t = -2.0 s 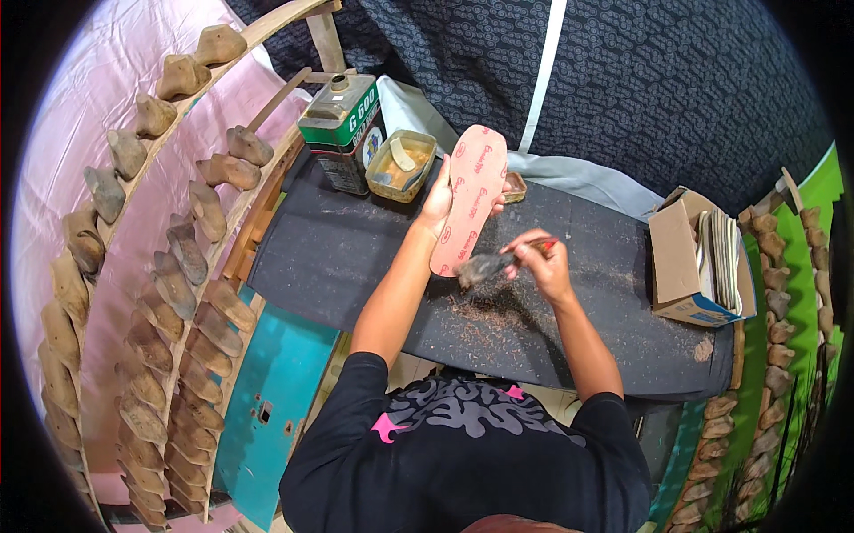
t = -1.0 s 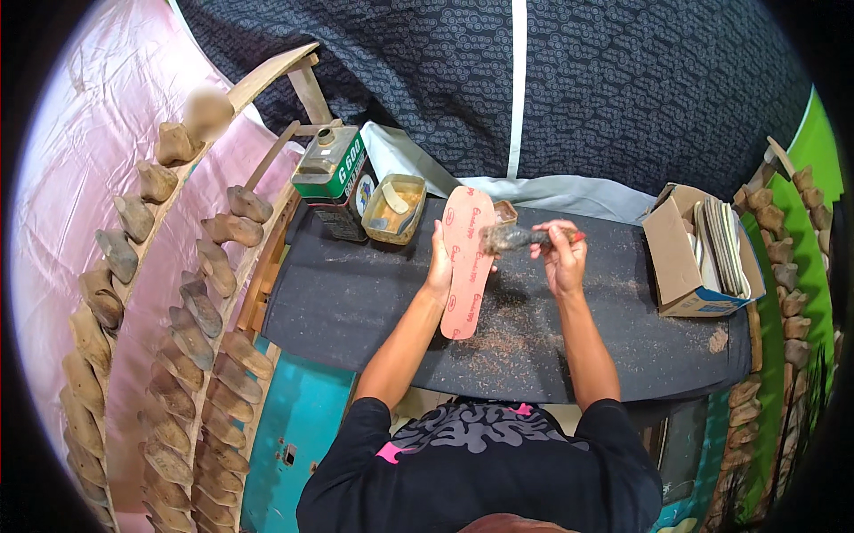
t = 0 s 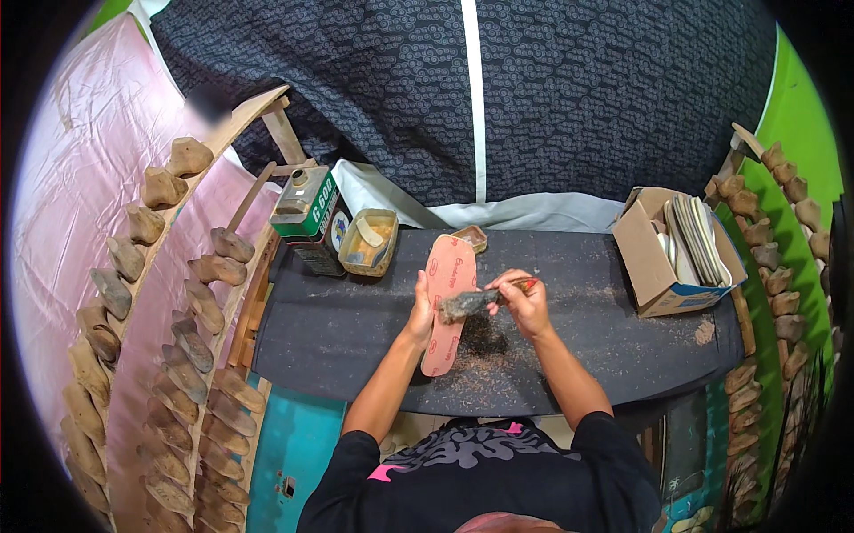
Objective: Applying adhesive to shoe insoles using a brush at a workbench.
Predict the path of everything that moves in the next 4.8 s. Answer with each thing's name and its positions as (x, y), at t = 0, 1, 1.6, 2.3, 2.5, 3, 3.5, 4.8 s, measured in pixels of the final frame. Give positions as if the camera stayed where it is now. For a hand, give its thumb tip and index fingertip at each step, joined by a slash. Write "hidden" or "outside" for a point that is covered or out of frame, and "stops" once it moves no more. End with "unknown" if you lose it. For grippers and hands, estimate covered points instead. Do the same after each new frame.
pink printed insole: (448, 301) (470, 318) (464, 327) (476, 325) (475, 317) (481, 313) (478, 316) (427, 288)
red-handled brush: (486, 297) (524, 264) (534, 305) (551, 298) (524, 337) (518, 342) (515, 301) (507, 281)
left hand: (418, 270)/(468, 272) (447, 284)/(491, 290) (436, 291)/(482, 290) (446, 282)/(492, 280) (446, 276)/(494, 276) (451, 271)/(501, 273) (449, 271)/(494, 271) (390, 251)/(437, 246)
right hand: (509, 279)/(503, 278) (548, 257)/(543, 253) (554, 290)/(549, 290) (571, 290)/(566, 292) (548, 317)/(543, 319) (537, 317)/(531, 323) (540, 277)/(534, 279) (520, 269)/(515, 271)

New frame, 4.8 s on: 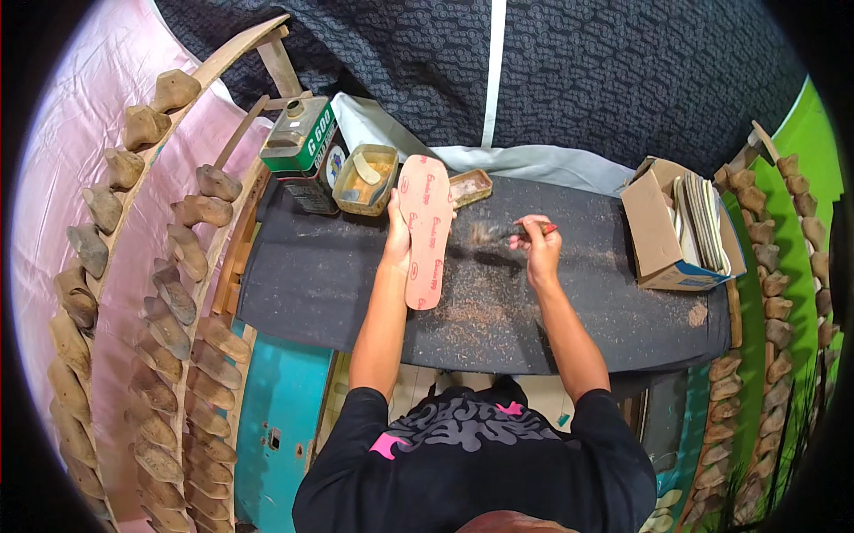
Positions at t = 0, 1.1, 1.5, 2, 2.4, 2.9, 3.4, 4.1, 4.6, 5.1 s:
pink printed insole: (427, 231) (449, 265) (442, 283) (442, 382) (446, 452) (406, 515) (388, 530) (366, 505) stops
red-handled brush: (511, 231) (485, 180) stops
left hand: (390, 189)/(441, 186) (417, 230)/(462, 229) (403, 255)/(447, 244) (401, 375)/(419, 354) (430, 453)/(415, 439) (398, 518)/(386, 508) (384, 529)/(377, 521) (368, 505)/(363, 502) (377, 509)/(357, 506) (393, 508)/(367, 499)
right hand: (526, 220)/(520, 221) (519, 205)/(512, 205) (469, 279)/(463, 267) (457, 373)/(444, 352) (455, 440)/(437, 423) (413, 504)/(399, 491) (398, 521)/(382, 510) (379, 496)/(364, 487) (383, 495)/(364, 485) (395, 503)/(371, 495)

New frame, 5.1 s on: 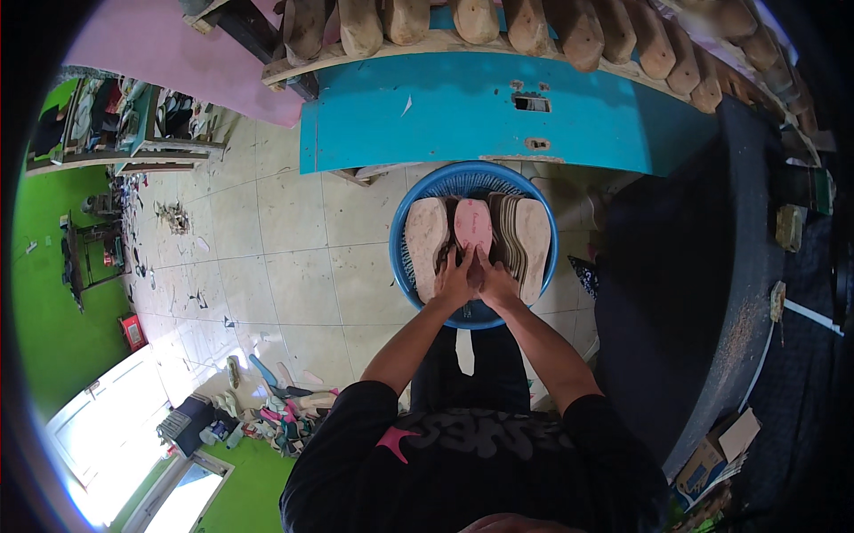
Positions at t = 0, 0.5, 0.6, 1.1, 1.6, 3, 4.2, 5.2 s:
brown insole: hidden hidden hidden hidden hidden hidden (729, 487) (771, 320)
left hand: (472, 282)/(474, 245) (461, 279)/(464, 251) (464, 277)/(467, 253) (578, 305)/(590, 289) (696, 405)/(703, 400) (737, 467)/(737, 468) (749, 480)/(753, 481) (789, 306)/(779, 316)
right hand: (482, 283)/(481, 248) (483, 273)/(489, 247) (492, 280)/(496, 259) (647, 374)/(654, 359) (671, 473)/(675, 467) (694, 503)/(697, 502) (705, 499)/(708, 495) (753, 346)/(755, 339)

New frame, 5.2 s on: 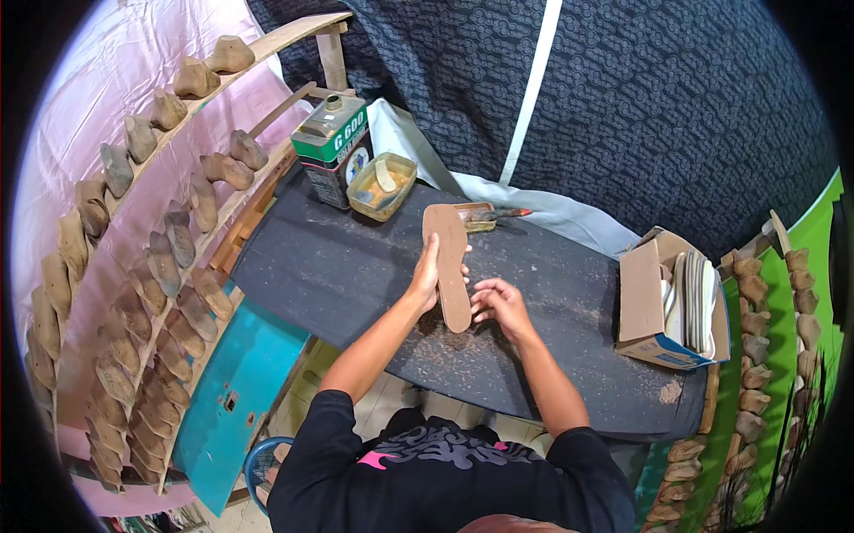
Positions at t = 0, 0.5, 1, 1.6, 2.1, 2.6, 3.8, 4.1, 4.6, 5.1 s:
red-handled brush: (498, 215) (498, 216) (493, 198) (489, 209) (505, 216) (519, 217) (495, 258) (483, 270) (508, 269) (522, 259)
brown insole: (448, 265) (412, 263) (420, 249) (430, 252) (441, 257) (447, 265) (445, 286) (444, 290) (453, 296) (459, 296)
left hand: (433, 234)/(461, 238) (385, 232)/(431, 238) (403, 219)/(441, 229) (410, 220)/(448, 230) (421, 223)/(463, 230) (425, 230)/(470, 242) (428, 248)/(474, 264) (428, 250)/(473, 265) (436, 254)/(482, 273) (445, 254)/(490, 274)
right hand: (486, 291)/(480, 285) (511, 210)/(513, 214) (502, 187)/(505, 189) (494, 205)/(499, 203) (531, 213)/(527, 210) (542, 219)/(537, 213) (531, 239)/(523, 249) (515, 251)/(508, 262) (531, 256)/(523, 265) (543, 257)/(535, 264)

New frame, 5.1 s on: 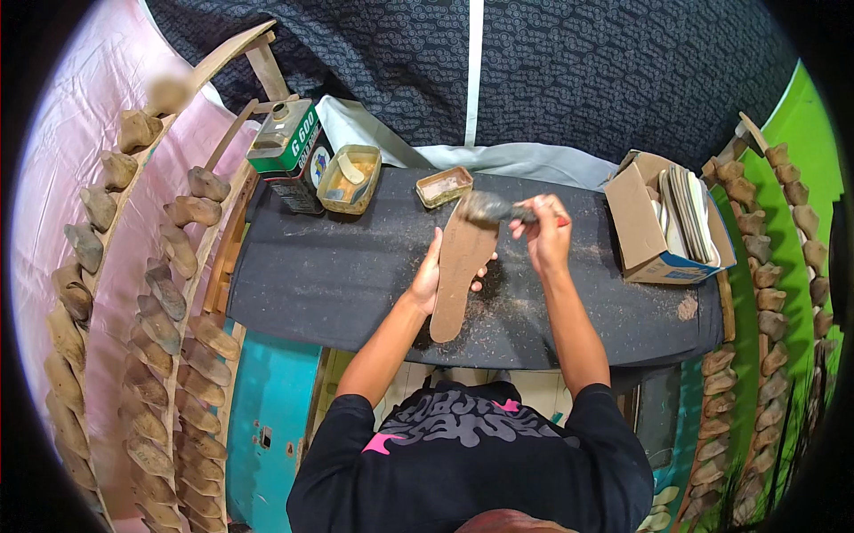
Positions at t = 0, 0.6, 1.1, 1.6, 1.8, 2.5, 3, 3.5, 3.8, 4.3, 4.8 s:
red-handled brush: (514, 212) (500, 253) (503, 238) (483, 271) (494, 247) (499, 261) (523, 235) (541, 226) (563, 224) (567, 263) (612, 246)
brown insole: (460, 265) (463, 251) (472, 232) (467, 224) (466, 224) (462, 229) (465, 239) (475, 241) (489, 243) (517, 254) (541, 279)
left hand: (435, 227)/(485, 236) (438, 204)/(487, 210) (445, 183)/(494, 192) (448, 176)/(492, 183) (447, 173)/(491, 180) (440, 176)/(487, 186) (444, 193)/(488, 203) (454, 199)/(495, 206) (466, 201)/(507, 209) (500, 215)/(537, 224) (527, 241)/(558, 260)
right hand: (534, 205)/(528, 215) (520, 230)/(515, 240) (525, 221)/(519, 232) (501, 242)/(499, 255) (516, 230)/(509, 241) (524, 234)/(518, 244) (544, 222)/(537, 230) (562, 220)/(556, 229) (580, 219)/(573, 228) (589, 243)/(584, 253) (629, 244)/(621, 248)

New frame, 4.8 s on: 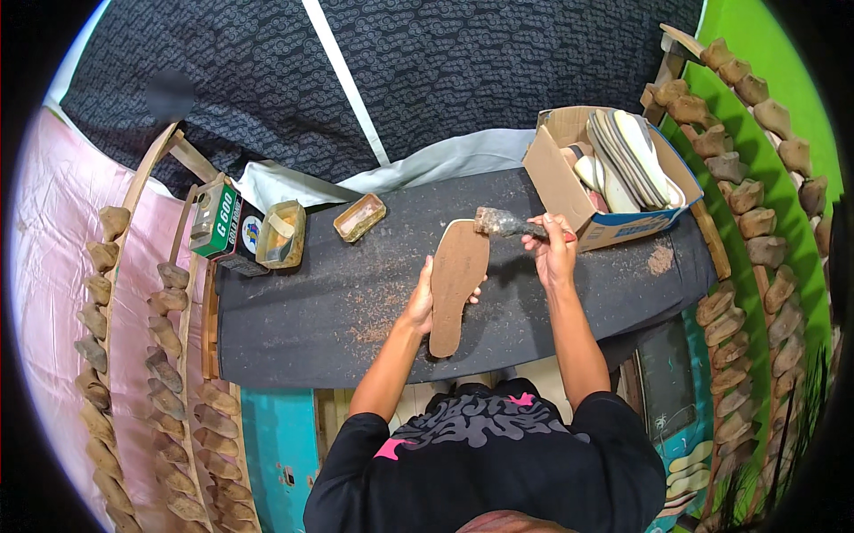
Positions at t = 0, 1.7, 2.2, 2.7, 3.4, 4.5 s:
red-handled brush: (524, 228) (548, 247) (549, 262) (562, 250) (548, 253) (527, 256)
brown insole: (455, 285) (487, 287) (489, 280) (492, 280) (478, 282) (473, 273)
left hand: (426, 254)/(471, 260) (457, 257)/(498, 257) (460, 249)/(500, 248) (461, 248)/(503, 247) (445, 252)/(486, 245) (435, 244)/(482, 235)
right hand: (544, 220)/(536, 227) (567, 230)/(561, 238) (567, 235)/(561, 245) (579, 233)/(573, 241) (570, 225)/(561, 239) (539, 233)/(533, 247)

